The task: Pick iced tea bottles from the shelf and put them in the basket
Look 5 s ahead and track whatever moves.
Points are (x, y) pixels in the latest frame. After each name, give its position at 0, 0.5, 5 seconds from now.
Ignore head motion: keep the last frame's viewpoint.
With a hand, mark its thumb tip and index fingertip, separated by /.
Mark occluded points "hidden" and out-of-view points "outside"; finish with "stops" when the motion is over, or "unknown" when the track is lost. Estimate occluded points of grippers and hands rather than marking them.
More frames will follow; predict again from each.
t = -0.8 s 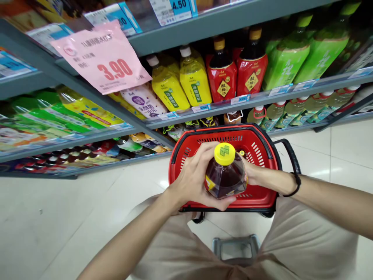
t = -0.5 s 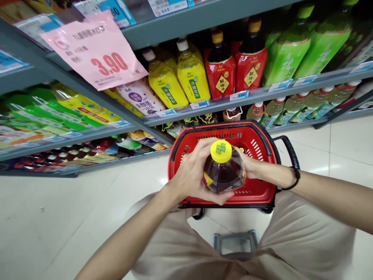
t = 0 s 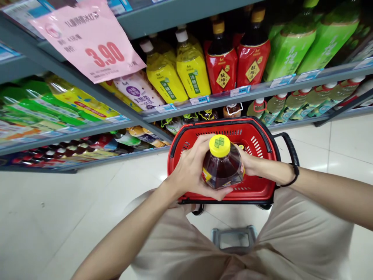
left hand: (229, 193)/(222, 141) (227, 193)/(223, 141) (222, 184)/(214, 136)

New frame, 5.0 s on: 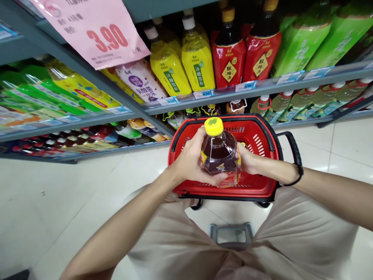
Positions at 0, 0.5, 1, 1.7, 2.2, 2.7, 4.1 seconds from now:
iced tea bottle with yellow cap: (220, 154) (226, 158) (219, 152) (219, 151) (228, 158) (219, 150) (216, 145)
left hand: (224, 179)/(218, 130) (229, 186)/(228, 137) (224, 171)/(218, 131) (224, 176)/(217, 129) (232, 183)/(231, 139) (226, 162)/(216, 129) (222, 154)/(208, 125)

